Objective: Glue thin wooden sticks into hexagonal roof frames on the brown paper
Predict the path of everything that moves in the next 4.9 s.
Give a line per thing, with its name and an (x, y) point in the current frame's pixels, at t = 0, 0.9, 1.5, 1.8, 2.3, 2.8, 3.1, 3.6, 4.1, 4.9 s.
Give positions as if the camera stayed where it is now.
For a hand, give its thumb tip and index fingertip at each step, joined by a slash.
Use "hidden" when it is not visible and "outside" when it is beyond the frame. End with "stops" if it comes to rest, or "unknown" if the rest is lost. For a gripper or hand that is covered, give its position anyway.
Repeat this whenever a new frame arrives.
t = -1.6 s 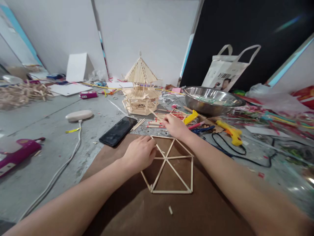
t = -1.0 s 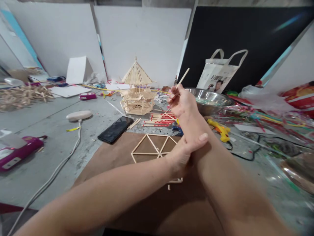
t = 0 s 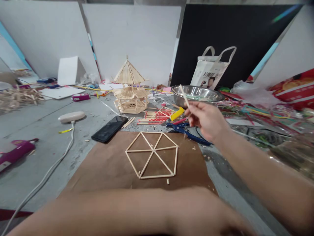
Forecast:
hexagonal wooden stick frame: (154, 150) (154, 150) (153, 152) (154, 147) (152, 145) (152, 146) (152, 145) (155, 148) (155, 135) (157, 131)
thin wooden stick: (186, 100) (169, 139) (163, 152) (164, 149) (171, 144) (173, 132) (173, 133) (176, 130) (184, 128) (181, 130)
left hand: (227, 220)/(244, 228) (154, 140)/(153, 142) (148, 148)/(149, 144) (149, 146)/(151, 139) (149, 145)/(145, 146) (131, 131)/(130, 133) (132, 134)/(131, 136) (138, 136)/(137, 139) (136, 130)/(134, 132) (136, 130)/(135, 132)
right hand: (188, 107)/(186, 108) (173, 145)/(171, 142) (170, 159)/(162, 150) (170, 158)/(163, 149) (174, 148)/(171, 142) (179, 139)/(178, 140) (178, 139)/(177, 142) (180, 137)/(177, 139) (186, 134)/(183, 135) (182, 135)/(179, 137)

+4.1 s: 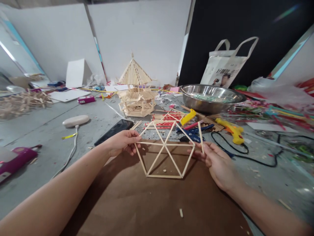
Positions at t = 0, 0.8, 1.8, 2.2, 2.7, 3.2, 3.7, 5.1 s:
hexagonal wooden stick frame: (164, 144) (167, 140) (168, 143) (168, 145) (167, 146) (168, 148) (165, 152) (153, 128)
thin wooden stick: (201, 138) (196, 140) (195, 139) (194, 139) (193, 141) (188, 143) (178, 149) (186, 151)
left hand: (142, 138)/(140, 140) (143, 139)/(141, 140) (144, 151)/(142, 152) (145, 153)/(142, 155) (144, 155)/(141, 157) (144, 155)/(140, 163) (143, 159)/(136, 172) (128, 127)/(133, 129)
right hand: (203, 144)/(199, 145) (199, 146)/(194, 148) (199, 147)/(197, 149) (198, 147)/(196, 149) (197, 148)/(196, 149) (194, 151)/(192, 151) (191, 156)/(187, 154) (195, 156)/(195, 159)

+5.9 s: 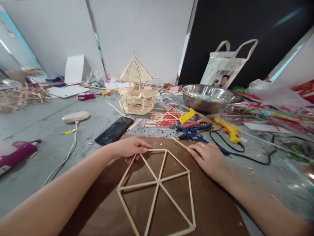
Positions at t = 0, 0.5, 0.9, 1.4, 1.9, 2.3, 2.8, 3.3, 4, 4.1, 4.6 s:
hexagonal wooden stick frame: (159, 182) (161, 181) (162, 181) (166, 163) (163, 152) stops
thin wooden stick: (182, 145) (180, 142) (179, 145) (187, 142) (174, 158) (169, 162) (168, 165) (170, 169) (171, 172) (169, 171) (169, 180)
left hand: (149, 151)/(152, 149) (151, 149)/(155, 149) (151, 151)/(155, 149) (146, 145)/(149, 143) (143, 139)/(144, 140) (154, 149)/(154, 151) (159, 163)/(167, 160) (158, 162)/(166, 159) (164, 171)/(173, 167) (165, 173)/(172, 170) (164, 176)/(168, 177)
right hand: (190, 149)/(189, 151) (187, 147)/(186, 149) (188, 150)/(187, 152) (193, 149)/(190, 144) (184, 171)/(178, 171) (179, 173)/(173, 175) (173, 179)/(172, 178) (180, 180)/(177, 178) (181, 186)/(176, 180) (184, 174)/(180, 171) (230, 132)/(234, 132)

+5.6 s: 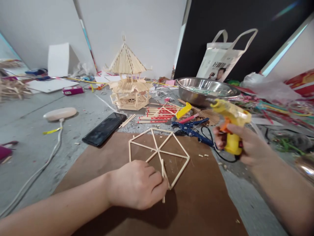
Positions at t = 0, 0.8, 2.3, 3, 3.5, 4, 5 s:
thin wooden stick: (163, 180) (174, 197) (147, 147) (152, 151) stops
yellow hot glue gun: (233, 117) (186, 148) (186, 149) (185, 149) (184, 149) (186, 150) (189, 154)
left hand: (161, 188)/(165, 181) (170, 227)/(178, 209) (148, 147)/(152, 145) (150, 153)/(152, 151) stops
right hand: (224, 125)/(223, 128) (187, 158)/(186, 162) (187, 158)/(182, 155) (185, 157)/(183, 158) (184, 156)/(186, 163) (186, 159)/(193, 166) (192, 165)/(196, 169)

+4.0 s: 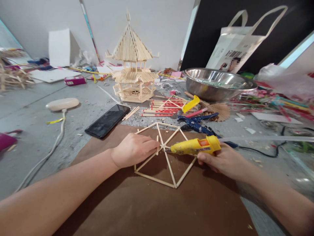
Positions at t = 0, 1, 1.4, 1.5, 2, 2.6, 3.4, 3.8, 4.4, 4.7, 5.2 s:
thin wooden stick: (158, 146) (158, 146) (158, 146) (158, 146) (158, 146) (158, 146) (158, 146) (158, 143) (170, 169) (174, 176) (179, 175)
yellow hot glue gun: (197, 146) (201, 151) (203, 154) (204, 155) (209, 167) (210, 167) (218, 148) (251, 113) (241, 120) (237, 124) (239, 126)
left hand: (156, 149)/(158, 147) (157, 149)/(158, 148) (157, 149)/(157, 148) (157, 149)/(157, 148) (156, 150)/(158, 148) (157, 150)/(158, 148) (157, 150)/(158, 148) (153, 145)/(161, 143) (167, 177)/(172, 169) (173, 189)/(176, 179) (178, 189)/(175, 183)
right hand: (195, 155)/(202, 163) (202, 162)/(205, 167) (205, 166)/(203, 166) (206, 168)/(202, 167) (217, 182)/(207, 177) (217, 183)/(209, 180) (224, 160)/(219, 162) (245, 116)/(243, 117) unknown

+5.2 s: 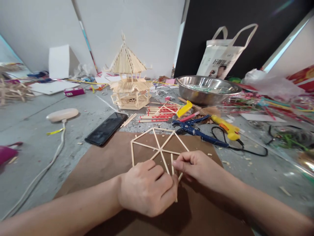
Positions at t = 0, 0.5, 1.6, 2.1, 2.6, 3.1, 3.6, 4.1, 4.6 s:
thin wooden stick: (174, 175) (169, 164) (168, 169) stops
left hand: (173, 188)/(170, 183) (166, 181)/(171, 177) (159, 178)/(169, 173) stops
right hand: (172, 162)/(178, 173) (166, 156)/(173, 162) (166, 158)/(169, 164) (166, 158)/(168, 164) (164, 159)/(168, 164) stops

